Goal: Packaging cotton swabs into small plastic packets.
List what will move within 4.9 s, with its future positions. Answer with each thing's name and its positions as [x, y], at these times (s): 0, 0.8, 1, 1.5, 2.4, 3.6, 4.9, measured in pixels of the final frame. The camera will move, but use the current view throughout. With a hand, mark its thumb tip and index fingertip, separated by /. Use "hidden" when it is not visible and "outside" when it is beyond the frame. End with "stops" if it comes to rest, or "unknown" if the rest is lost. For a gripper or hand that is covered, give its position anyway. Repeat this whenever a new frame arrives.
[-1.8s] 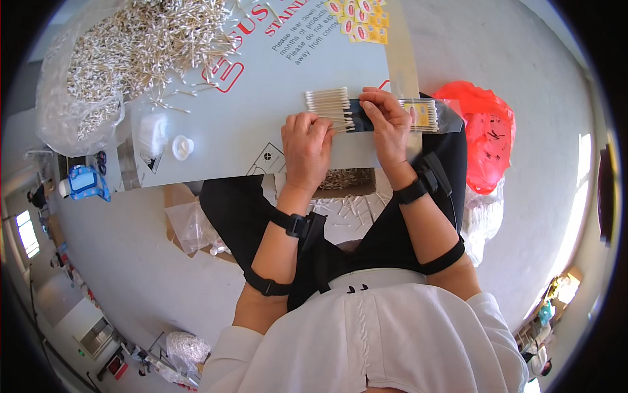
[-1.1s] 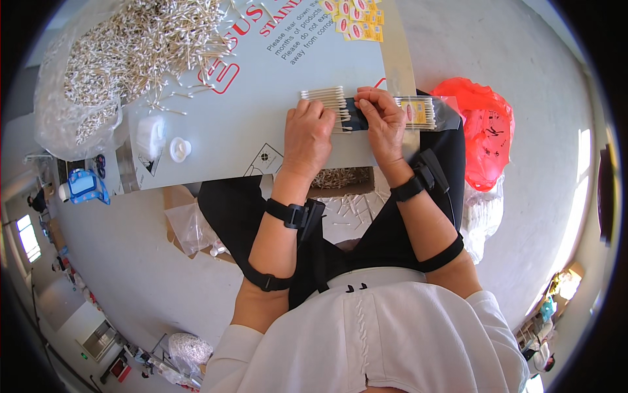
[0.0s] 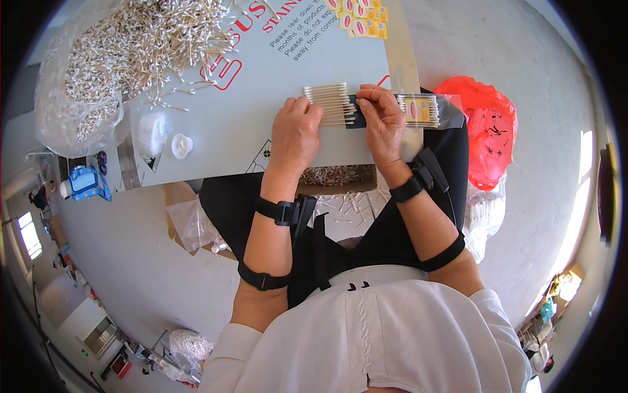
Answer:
row of aligned cotton swabs: [330, 104] [344, 106] [342, 109] [346, 106] hidden [346, 109] hidden
left hand: [314, 120]/[315, 117] [317, 84]/[318, 67] [308, 84]/[314, 70] [351, 129]/[343, 90] unknown
right hand: [361, 100]/[360, 95] [369, 84]/[364, 69] [368, 87]/[364, 72] [376, 105]/[377, 98] [364, 128]/[364, 120] [365, 114]/[364, 108] [364, 95]/[363, 93]

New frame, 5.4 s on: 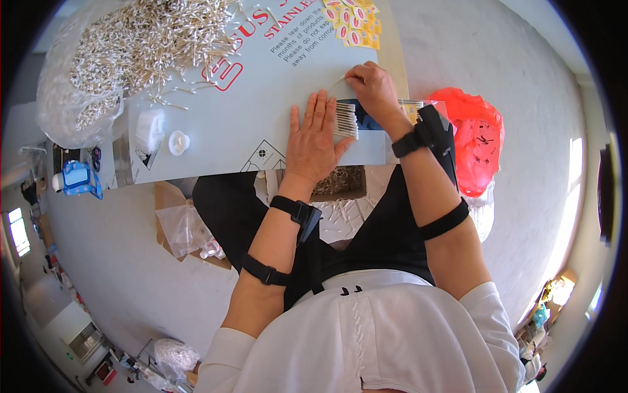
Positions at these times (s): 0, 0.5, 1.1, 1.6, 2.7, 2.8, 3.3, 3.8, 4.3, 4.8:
row of aligned cotton swabs: [339, 118] [340, 116] [354, 114] [357, 113] [357, 112] [357, 113] [378, 113] [387, 113] [386, 114] hidden
right hand: [350, 78]/[349, 77] [352, 137]/[346, 110] [363, 143]/[361, 112] [362, 155]/[374, 113] [358, 157]/[368, 110] [360, 154]/[372, 108] [385, 135]/[405, 99] [395, 130]/[404, 99] [422, 102]/[414, 94] [419, 102]/[412, 94]

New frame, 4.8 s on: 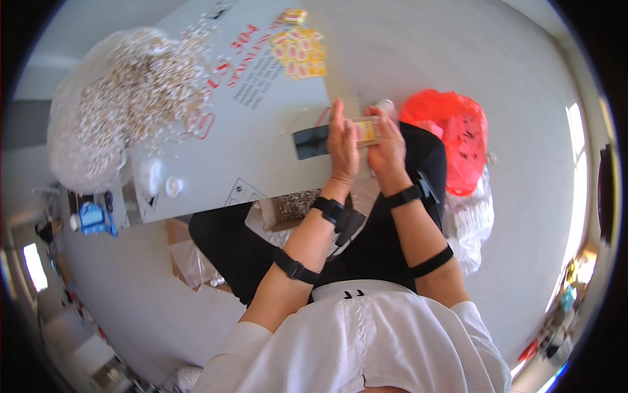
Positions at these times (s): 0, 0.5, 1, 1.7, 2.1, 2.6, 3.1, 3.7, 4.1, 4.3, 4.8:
handful of loose cotton swabs: hidden hidden [190, 108] [237, 110] [252, 114] [255, 111] [265, 124] [283, 132] stops
left hand: [349, 121]/[336, 100] [228, 150]/[219, 142] [205, 112]/[182, 107] [234, 114]/[235, 113] [232, 147]/[224, 139] [262, 145]/[260, 142] [270, 135]/[266, 135] [271, 137]/[266, 137] [275, 133]/[270, 132] [272, 133]/[267, 131] [255, 125]/[250, 125]
right hand: [383, 115]/[376, 108] [324, 133]/[319, 116] [295, 137]/[292, 134] [292, 136]/[290, 133] [290, 140]/[289, 139] [279, 117]/[276, 104] [304, 131]/[304, 128] [308, 162]/[297, 131] [292, 134]/[292, 112] [286, 127]/[284, 113] [292, 125]/[290, 121]

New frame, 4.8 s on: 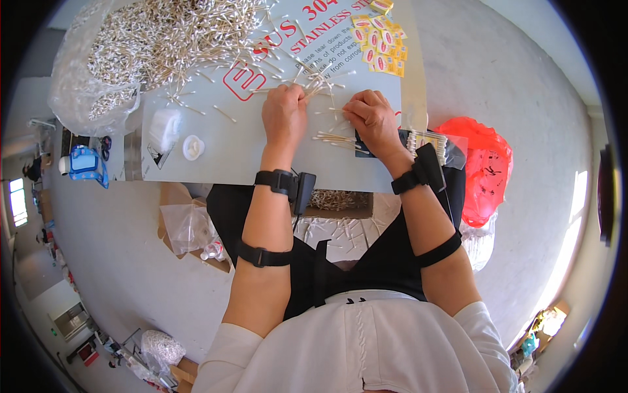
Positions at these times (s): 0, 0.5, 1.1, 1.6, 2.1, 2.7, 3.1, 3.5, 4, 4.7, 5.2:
handful of loose cotton swabs: [329, 118] [346, 123] [346, 125] [345, 128] [342, 127] [345, 129] [341, 127] [339, 127] [349, 129] [362, 137] [355, 129]
left hand: [305, 101]/[299, 99] [334, 114]/[335, 108] [334, 115]/[335, 109] [327, 122]/[328, 118] [341, 136]/[332, 100] [327, 120]/[318, 94] [304, 94]/[307, 91] [327, 170]/[327, 166] [348, 162]/[345, 122] [372, 158]/[350, 114] [354, 131]/[338, 97]
right hand: [348, 114]/[347, 109] [379, 122]/[373, 107] [364, 129]/[364, 120] [368, 108]/[368, 103] [359, 108]/[363, 106] [366, 106]/[367, 104] [364, 108]/[366, 106] [365, 109]/[366, 105] [359, 121]/[360, 110] [386, 120]/[381, 110] [388, 110]/[381, 96]

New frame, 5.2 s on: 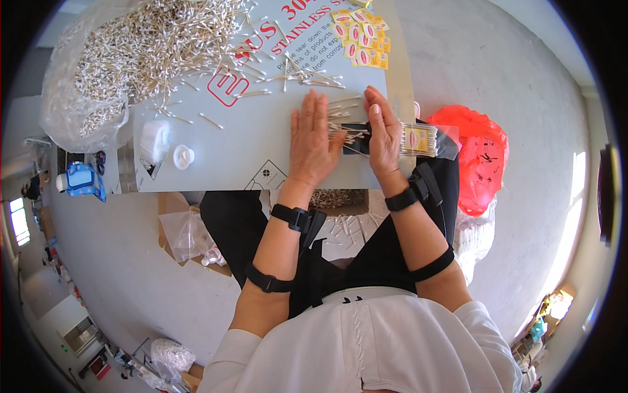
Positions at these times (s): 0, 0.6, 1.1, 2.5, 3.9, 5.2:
left hand: [340, 128]/[321, 95] [316, 115]/[309, 97] [312, 108]/[311, 105] [307, 142]/[310, 132] [310, 136]/[310, 135] [310, 110]/[294, 87]
right hand: [373, 104]/[366, 91] [362, 99]/[359, 86] [368, 161]/[367, 152] [360, 163]/[363, 163] [349, 168]/[353, 162] [366, 110]/[370, 92]

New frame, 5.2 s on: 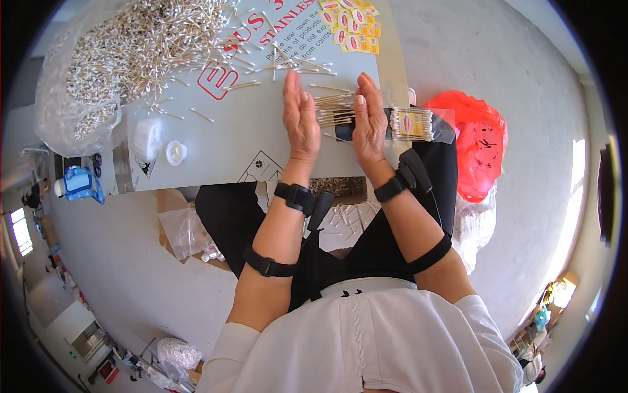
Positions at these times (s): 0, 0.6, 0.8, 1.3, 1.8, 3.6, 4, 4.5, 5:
left hand: [301, 98]/[284, 76] [308, 118]/[316, 109] [312, 121]/[313, 115] [305, 112]/[304, 111] [317, 94]/[318, 94] [310, 102]/[313, 97] [313, 92]/[311, 91] [319, 121]/[320, 121] [352, 139]/[332, 94]
right hand: [359, 95]/[362, 78] [364, 110]/[365, 101] [358, 136]/[360, 129] [354, 135]/[355, 135] [352, 135]/[354, 135] [369, 113]/[367, 100] [366, 111]/[365, 101] [363, 110]/[364, 104] [366, 105]/[362, 93]

